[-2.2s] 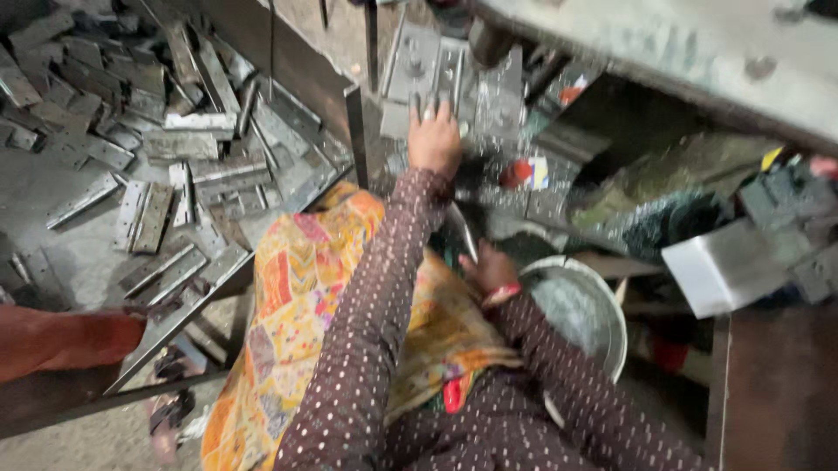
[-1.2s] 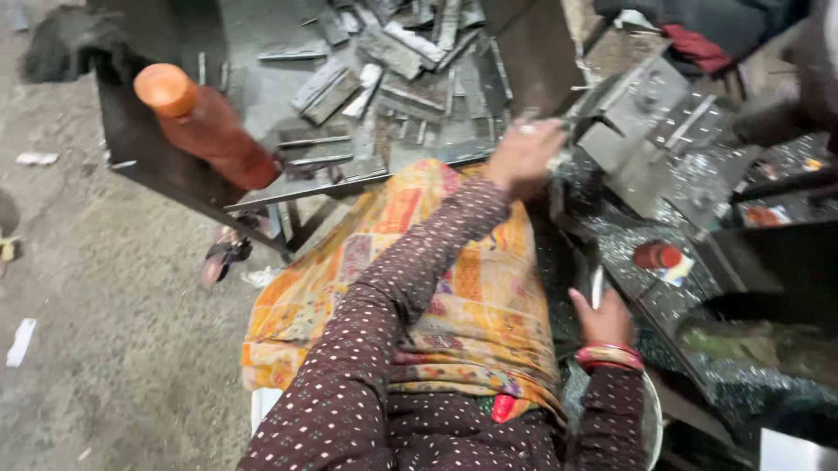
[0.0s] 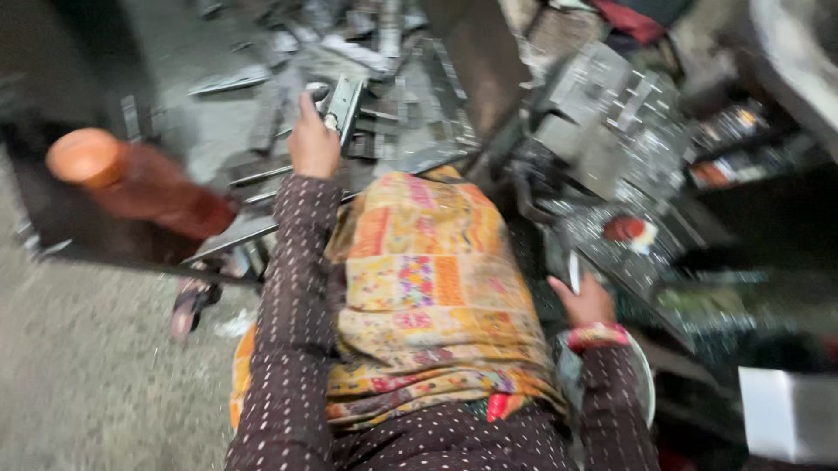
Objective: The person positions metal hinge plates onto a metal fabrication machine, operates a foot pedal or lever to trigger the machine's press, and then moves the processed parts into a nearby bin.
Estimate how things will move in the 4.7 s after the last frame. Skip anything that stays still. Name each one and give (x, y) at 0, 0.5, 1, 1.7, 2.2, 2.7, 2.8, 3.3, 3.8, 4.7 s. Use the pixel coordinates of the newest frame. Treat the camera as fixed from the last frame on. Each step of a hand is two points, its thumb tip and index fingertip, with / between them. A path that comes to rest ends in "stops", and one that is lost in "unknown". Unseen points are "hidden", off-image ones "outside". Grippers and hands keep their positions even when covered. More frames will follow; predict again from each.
metal machine lever: (574, 270) (562, 258) (561, 257) (569, 248) (562, 251) (549, 263) (556, 257) (552, 262) (573, 244) (558, 261)
tarnished steel hinge plate: (344, 107) (614, 147) (616, 160) (616, 152) (616, 151) (617, 143) (619, 142) (624, 119) (635, 115) (630, 97)
left hand: (326, 125)/(307, 91) (573, 161)/(584, 129) (576, 214)/(593, 188) (590, 180)/(594, 161) (588, 187)/(590, 172) (584, 181)/(587, 163) (587, 182)/(590, 164) (597, 165)/(594, 149) (601, 163)/(601, 148) (602, 143)/(595, 139)
right hand: (552, 281)/(575, 285) (543, 279)/(570, 283) (542, 277)/(568, 282) (548, 272)/(579, 274) (539, 276)/(571, 274) (533, 286)/(555, 286) (536, 284)/(564, 281) (537, 277)/(556, 278) (555, 268)/(583, 267) (542, 278)/(563, 279)

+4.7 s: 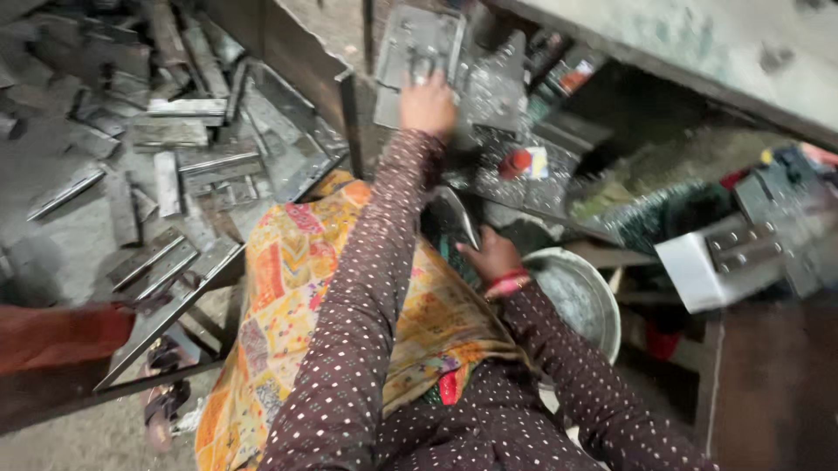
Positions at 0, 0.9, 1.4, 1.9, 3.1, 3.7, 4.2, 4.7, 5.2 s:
metal machine lever: (467, 224) (466, 210) (466, 207) (467, 215) (467, 215) (462, 226) (464, 221) (467, 201) (461, 211)
tarnished steel hinge plate: (444, 51) (439, 69) (442, 107) (461, 153) (437, 111) (443, 97) (442, 77) (444, 67) (444, 61)
left hand: (448, 101)/(443, 100) (437, 127)/(435, 122) (443, 152)/(445, 131) (444, 175)/(443, 161) (434, 134)/(433, 112) (440, 135)/(437, 123) (448, 113)/(442, 101) stops
right hand: (458, 246)/(480, 237) (457, 228)/(486, 218) (462, 219)/(491, 199) (461, 229)/(484, 210) (461, 232)/(481, 215) (458, 249)/(477, 241) (459, 247)/(480, 237) (458, 230)/(485, 215) (452, 244)/(478, 224)

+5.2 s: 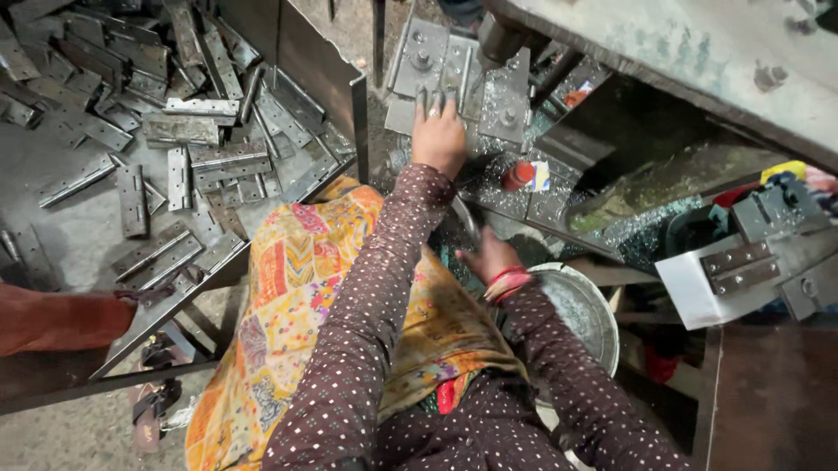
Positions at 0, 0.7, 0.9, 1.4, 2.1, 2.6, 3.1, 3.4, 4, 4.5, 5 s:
metal machine lever: (467, 221) (476, 242) (479, 241) (476, 243) (473, 240) (465, 230) (465, 230) (468, 236) (468, 224) (466, 233) (464, 244)
steel hinge plate: (232, 166) (232, 166) (232, 166) (243, 174) (300, 122) (407, 131) (431, 133) (445, 122) (445, 120) (447, 120) (448, 98)
left hand: (457, 126)/(453, 118) (406, 159)/(403, 143) (268, 203)/(253, 191) (236, 197)/(236, 182) (284, 160)/(273, 138) (416, 156)/(411, 142) (432, 161)/(428, 137) (454, 150)/(450, 148) (453, 151)/(447, 138) (451, 163)/(445, 144) (454, 140)/(447, 128)
right hand: (458, 253)/(484, 234) (465, 266)/(488, 255) (466, 263)/(494, 258) (461, 262)/(484, 260) (462, 261)/(486, 250) (457, 256)/(482, 250) (455, 256)/(482, 252) (456, 256)/(482, 252) (456, 250)/(486, 242) (457, 262)/(484, 250) (456, 269)/(478, 262)

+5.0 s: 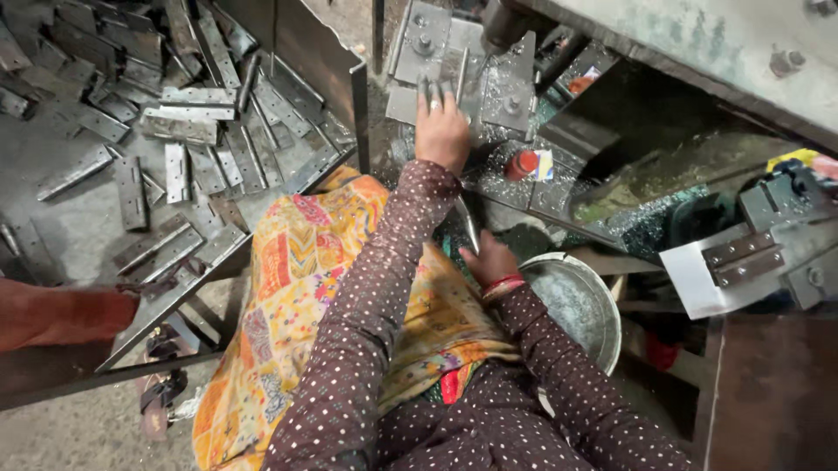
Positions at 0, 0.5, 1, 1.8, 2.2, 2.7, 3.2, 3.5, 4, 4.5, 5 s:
metal machine lever: (469, 228) (468, 228) (472, 205) (472, 219) (470, 217) (469, 211) (465, 214) (467, 208) (468, 210) (465, 225) (466, 234)
steel hinge plate: (453, 79) (456, 60) (455, 45) (467, 155) (462, 97) (453, 120) (447, 95) (447, 100) (449, 94) (450, 79) (458, 65)
left hand: (460, 121)/(453, 109) (461, 113)/(455, 110) (458, 91)/(455, 86) (450, 174)/(449, 154) (469, 124)/(471, 111) (456, 157)/(446, 128) (446, 129)/(443, 115) (444, 136)/(442, 123) (449, 132)/(444, 120) (450, 130)/(446, 121) (456, 116)/(452, 109)
right hand: (461, 253)/(483, 246) (459, 248)/(481, 241) (466, 237)/(493, 228) (462, 239)/(490, 238) (461, 239)/(487, 237) (458, 241)/(489, 230) (457, 245)/(484, 234) (458, 239)/(485, 229) (460, 237)/(486, 226) (456, 251)/(480, 238) (455, 251)/(474, 244)

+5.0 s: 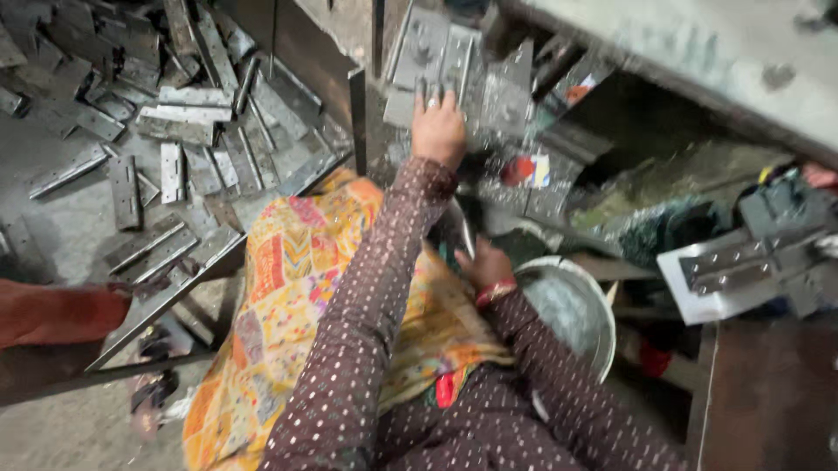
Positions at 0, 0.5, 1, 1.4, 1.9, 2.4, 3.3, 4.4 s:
metal machine lever: (465, 232) (469, 231) (478, 228) (472, 230) (477, 228) (461, 226) (460, 215) (457, 229)
shiny steel hinge plate: (203, 171) (203, 171) (203, 171) (199, 184) (225, 178) (359, 98) (435, 110) (433, 83)
left hand: (455, 114)/(452, 107) (456, 97)/(454, 92) (350, 161)/(342, 139) (214, 185)/(197, 176) (232, 185)/(224, 187) (358, 142)/(359, 141) (436, 149)/(432, 131) (439, 133)/(433, 120)
right hand: (454, 248)/(472, 241) (458, 254)/(484, 240) (464, 246)/(489, 243) (459, 249)/(485, 243) (459, 246)/(483, 239) (451, 248)/(476, 239) (449, 242)/(480, 232) (450, 255)/(472, 246)

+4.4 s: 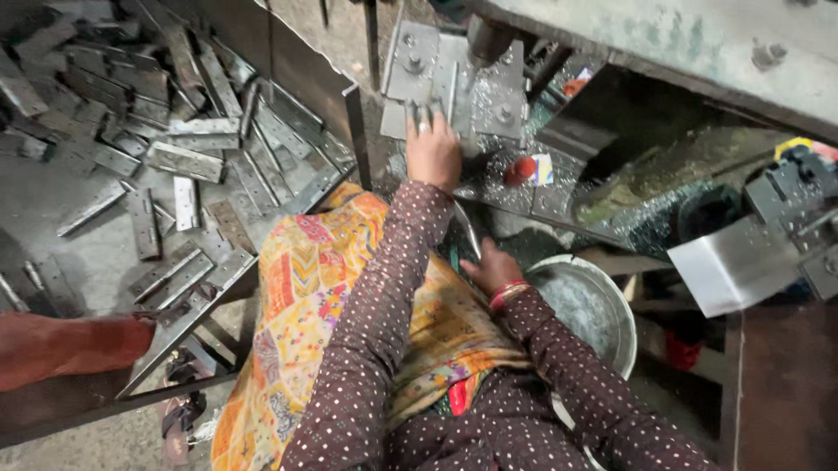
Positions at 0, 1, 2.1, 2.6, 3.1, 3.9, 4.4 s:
shiny steel hinge plate: (443, 92) (447, 56) (448, 115) (430, 123) (439, 116) (442, 92) (449, 70)
left hand: (449, 140)/(443, 128) (450, 100)/(448, 96) (465, 134)/(464, 132) (438, 150)/(412, 126) (441, 150)/(438, 136) (440, 141)/(439, 131) (454, 121)/(450, 112)

